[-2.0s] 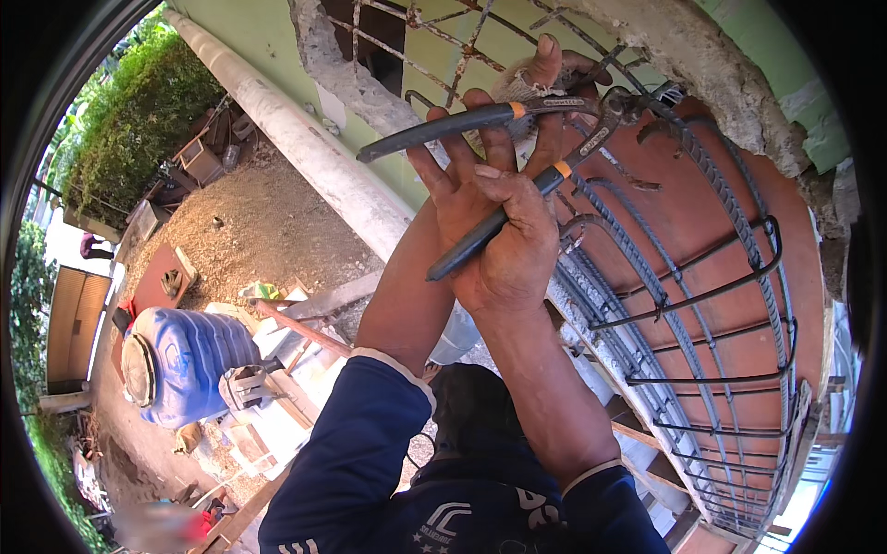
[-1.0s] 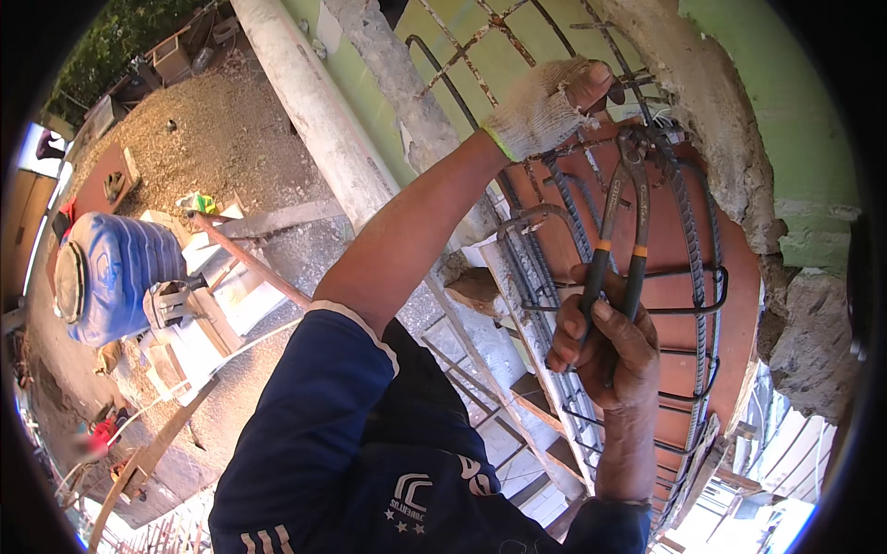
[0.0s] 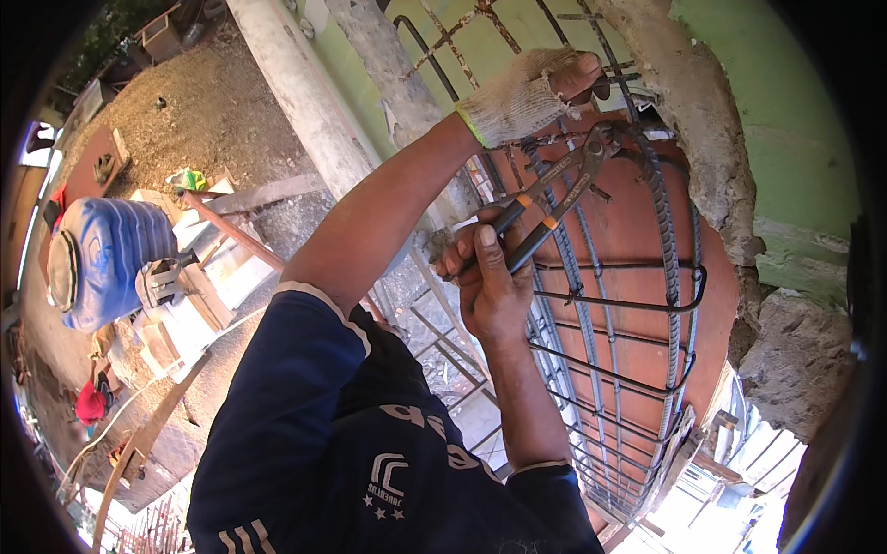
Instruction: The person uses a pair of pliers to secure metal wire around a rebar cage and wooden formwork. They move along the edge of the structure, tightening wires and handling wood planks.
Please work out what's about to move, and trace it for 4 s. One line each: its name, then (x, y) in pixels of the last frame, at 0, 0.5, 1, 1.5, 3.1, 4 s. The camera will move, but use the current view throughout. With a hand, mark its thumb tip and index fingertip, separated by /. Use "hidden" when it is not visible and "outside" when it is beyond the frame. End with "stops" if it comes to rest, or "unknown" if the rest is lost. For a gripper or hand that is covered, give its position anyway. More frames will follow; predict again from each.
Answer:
pliers with black and orange handles: (538, 211) (541, 183) (532, 181) hidden (516, 181) (531, 197)
left hand: (597, 64)/(585, 89) (642, 144)/(593, 103) (608, 164)/(596, 104) (616, 165)/(602, 98) (593, 60)/(593, 92) (591, 52)/(588, 87)
right hand: (486, 231)/(481, 215) (434, 210)/(486, 176) (434, 194)/(481, 161) (460, 186)/(495, 154) (473, 169)/(452, 181) (489, 190)/(472, 218)

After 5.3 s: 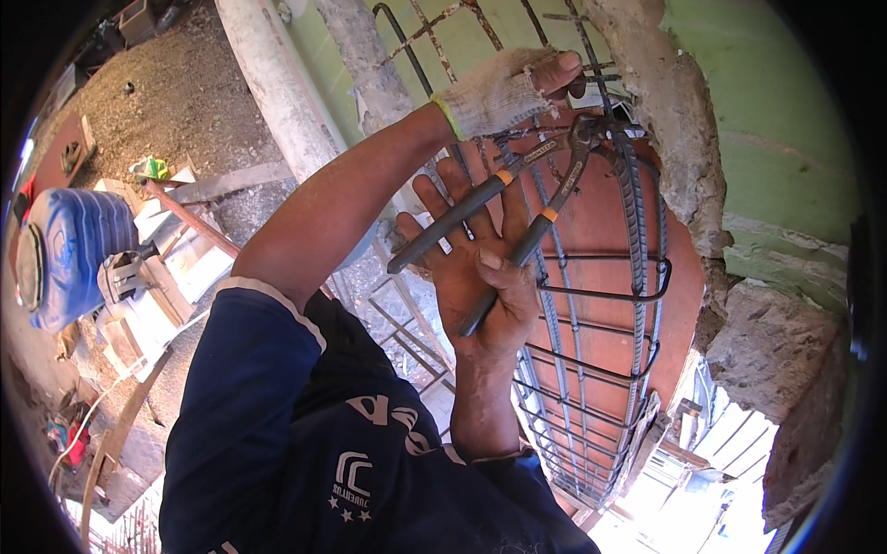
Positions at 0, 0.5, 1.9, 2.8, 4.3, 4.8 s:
pliers with black and orange handles: (527, 197) (529, 199) (518, 202) (516, 196) (505, 386) (533, 419)
left hand: (577, 62)/(563, 96) (595, 86)/(575, 87) (605, 89)/(574, 97) (565, 53)/(557, 84) (603, 72)/(569, 84) unknown
right hand: (486, 259)/(504, 167) (500, 261)/(508, 162) (534, 240)/(488, 237) (448, 215)/(453, 219) (467, 391)/(479, 374) (580, 425)/(569, 424)

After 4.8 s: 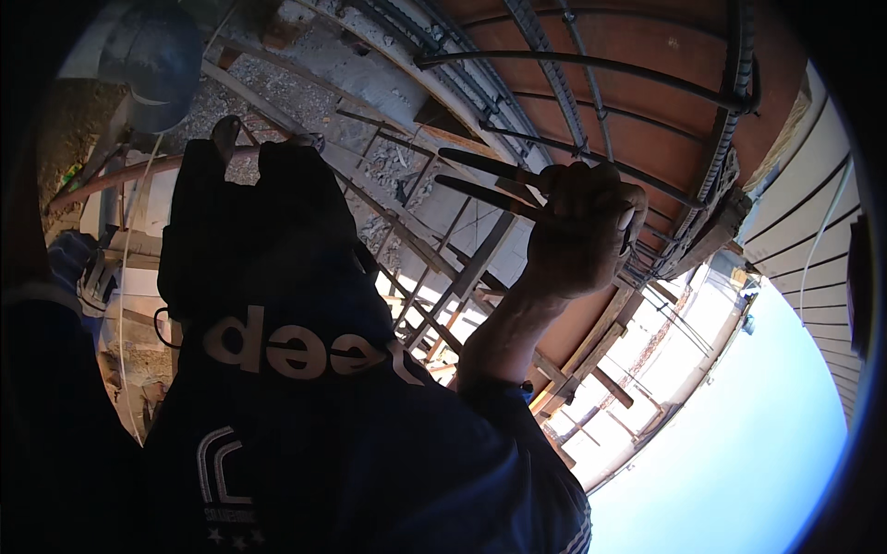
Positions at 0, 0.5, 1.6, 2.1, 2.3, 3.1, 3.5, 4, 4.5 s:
pliers with black and orange handles: (534, 194) (582, 230) (580, 168) (580, 176) (574, 181) (561, 186) (417, 232) (526, 180) (535, 311)
right hand: (627, 204)/(604, 201) (659, 251)/(655, 216) (639, 195)/(647, 185) (640, 199)/(652, 188) (632, 198)/(638, 188) (632, 200)/(631, 184) (485, 192)/(470, 168) (476, 259)/(522, 153) (513, 382)/(533, 242)

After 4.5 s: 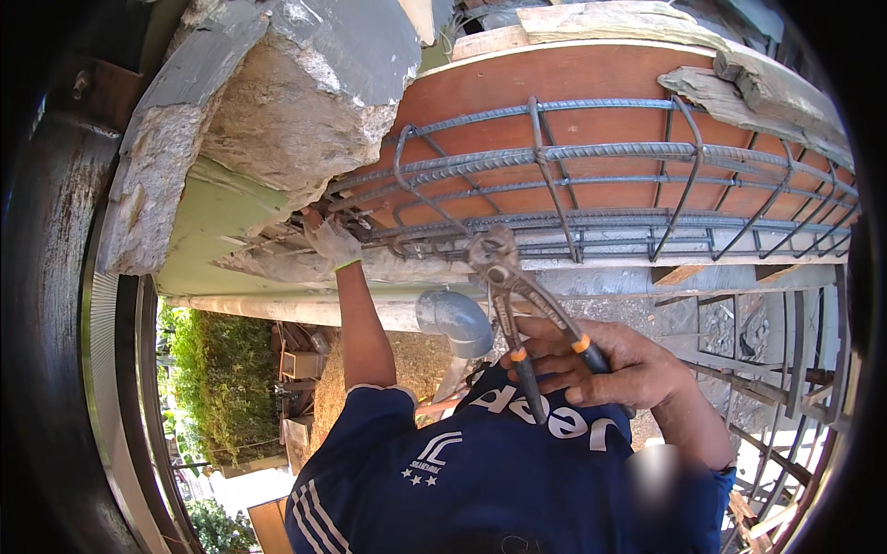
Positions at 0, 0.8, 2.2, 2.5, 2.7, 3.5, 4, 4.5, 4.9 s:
pliers with black and orange handles: (549, 346) (601, 265) (595, 253) (593, 261) (584, 272) (547, 237) (573, 290) (603, 292) (599, 230)
left hand: (307, 207)/(310, 202) (307, 218)/(306, 212) (317, 206)/(325, 213) (311, 212)/(321, 216) (311, 210)/(320, 207) (319, 207)/(316, 198) (303, 213)/(308, 205) (301, 208)/(312, 199) (322, 207)/(305, 212)
right hand: (570, 394)/(522, 320) (636, 308)/(572, 257) (634, 279)/(572, 231) (615, 278)/(567, 237) (564, 282)/(539, 263) (525, 250)/(501, 223) (574, 321)/(567, 282) (602, 307)/(609, 291) (590, 244)/(598, 231)

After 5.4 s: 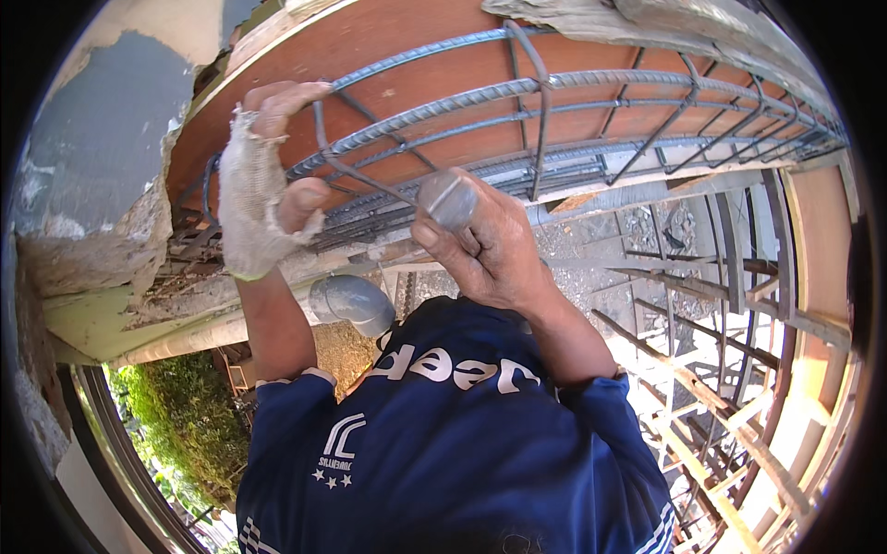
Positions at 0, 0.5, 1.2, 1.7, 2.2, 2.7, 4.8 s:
pliers with black and orange handles: (449, 205) (205, 98) (263, 122) (333, 74) (324, 57) (326, 72) (317, 81)
left hand: (334, 190)/(313, 88) (302, 180)/(304, 117) (316, 160)/(309, 144) (371, 140)/(333, 109) (359, 135)/(323, 99) (367, 132)/(324, 98) (370, 130)/(331, 113)
right hand: (407, 221)/(422, 206) (186, 178)/(251, 79) (527, 177)/(531, 172) (514, 187)/(506, 176) (499, 165)/(493, 161) (511, 162)/(531, 159) (425, 194)/(425, 190)

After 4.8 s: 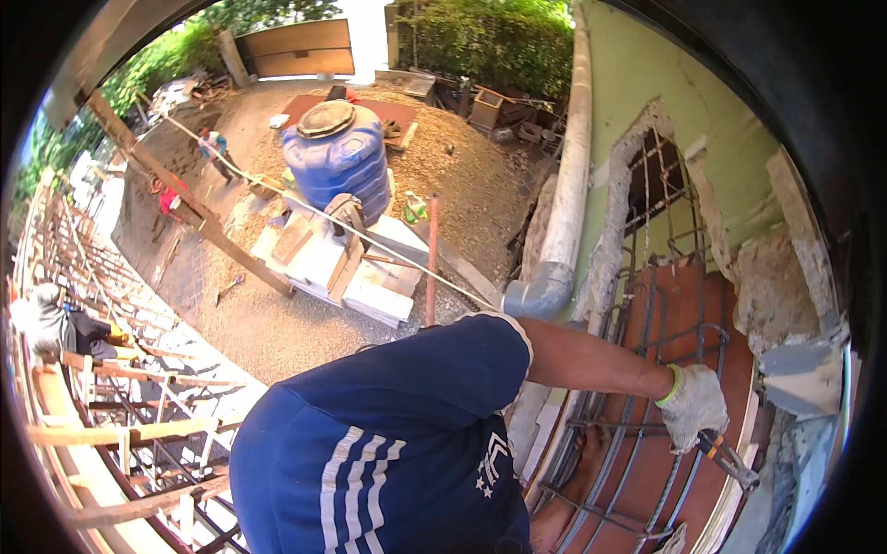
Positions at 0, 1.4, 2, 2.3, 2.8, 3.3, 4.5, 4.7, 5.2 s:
pliers with black and orange handles: (712, 447) (718, 462) (720, 460) (723, 465) (724, 464) (715, 474) (520, 417) (535, 428) (543, 418)
left hand: (673, 453)/(694, 438) (678, 462)/(698, 451) (677, 462)/(697, 452) (681, 467)/(702, 454) (684, 471)/(702, 454) (683, 479)/(705, 458) (500, 418)/(511, 411) (526, 420)/(530, 415) (541, 409)/(540, 406)
right hand: (591, 424)/(592, 423) (598, 451)/(600, 441) (610, 441)/(615, 426) (602, 449)/(606, 437) (606, 454)/(607, 444) (607, 455)/(605, 447) (612, 444)/(609, 434) stops

